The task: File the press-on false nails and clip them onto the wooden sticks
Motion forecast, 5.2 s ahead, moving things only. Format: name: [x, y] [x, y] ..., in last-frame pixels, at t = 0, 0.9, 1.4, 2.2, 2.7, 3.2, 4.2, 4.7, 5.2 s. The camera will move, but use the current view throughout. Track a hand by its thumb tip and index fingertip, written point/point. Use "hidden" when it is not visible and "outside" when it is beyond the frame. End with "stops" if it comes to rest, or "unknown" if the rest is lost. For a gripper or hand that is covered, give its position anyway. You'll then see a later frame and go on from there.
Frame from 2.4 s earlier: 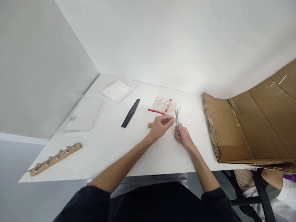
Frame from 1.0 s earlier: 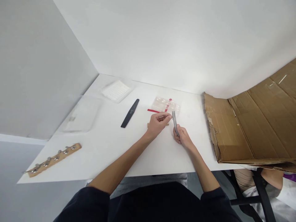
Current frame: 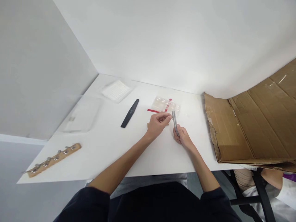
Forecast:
grey nail buffer file: [175, 123] [175, 123] [175, 123] [177, 123] [176, 121] [180, 122] [179, 121] [179, 118] [178, 125]
pale press-on false nail: [172, 116] [171, 117] [171, 116] [173, 119] [172, 117] [172, 118] [173, 118] [172, 117] [159, 107]
left hand: [172, 117]/[172, 119] [173, 117]/[172, 119] [172, 117]/[171, 119] [175, 120]/[173, 122] [174, 117]/[172, 120] [175, 118]/[168, 124] [175, 118]/[171, 122] [174, 116]/[171, 120] [162, 106]/[156, 114]
right hand: [177, 124]/[177, 135] [177, 124]/[177, 135] [177, 124]/[177, 136] [178, 123]/[177, 135] [179, 123]/[179, 134] [181, 125]/[180, 136] [181, 124]/[180, 135] [180, 123]/[179, 124] [182, 128]/[181, 129]

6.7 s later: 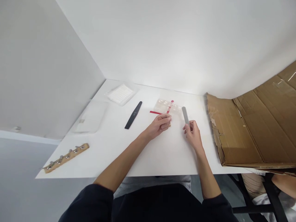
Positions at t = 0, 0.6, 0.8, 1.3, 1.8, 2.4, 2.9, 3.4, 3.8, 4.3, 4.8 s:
grey nail buffer file: [186, 119] [182, 123] [179, 124] [177, 125] [182, 122] [177, 123] [178, 124] [177, 124] [179, 126] stops
pale press-on false nail: [171, 118] [174, 122] [176, 124] [173, 120] [173, 122] [173, 121] [176, 124] [173, 122] [173, 123] stops
left hand: [173, 119]/[169, 123] [177, 121]/[173, 125] [179, 125]/[175, 127] [177, 122]/[173, 124] [176, 121]/[172, 125] [176, 121]/[173, 125] [177, 123]/[172, 127] [174, 122]/[168, 126] [175, 123]/[169, 127] [176, 123]/[170, 127] [176, 125]/[170, 130]
right hand: [185, 124]/[187, 127] [184, 123]/[182, 135] [181, 124]/[180, 136] [179, 126]/[180, 138] [184, 123]/[184, 135] [179, 126]/[180, 137] [180, 126]/[180, 138] [179, 128]/[181, 138] stops

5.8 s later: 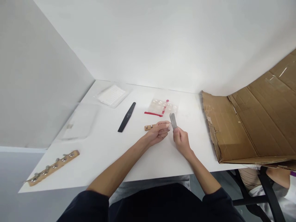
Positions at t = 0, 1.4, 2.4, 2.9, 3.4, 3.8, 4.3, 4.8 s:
left hand: [171, 125]/[165, 130] [170, 123]/[169, 125] [164, 127]/[161, 132] [171, 123]/[169, 127] [173, 127]/[170, 130] [171, 121]/[169, 123] [167, 132]/[168, 131] [166, 139]/[165, 135]
right hand: [175, 129]/[176, 138] [177, 125]/[177, 137] [175, 126]/[178, 135] [175, 126]/[177, 124] [172, 131]/[170, 124] [174, 127]/[175, 127] stops

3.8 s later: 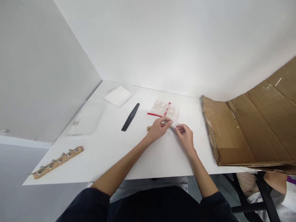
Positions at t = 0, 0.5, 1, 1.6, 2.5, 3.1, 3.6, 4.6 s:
left hand: [174, 122]/[171, 125] [168, 133]/[169, 132] [167, 140]/[166, 136] [166, 141]/[168, 140] [166, 144]/[169, 138] [165, 142]/[170, 138] [165, 141]/[170, 135] [158, 129]/[163, 121]

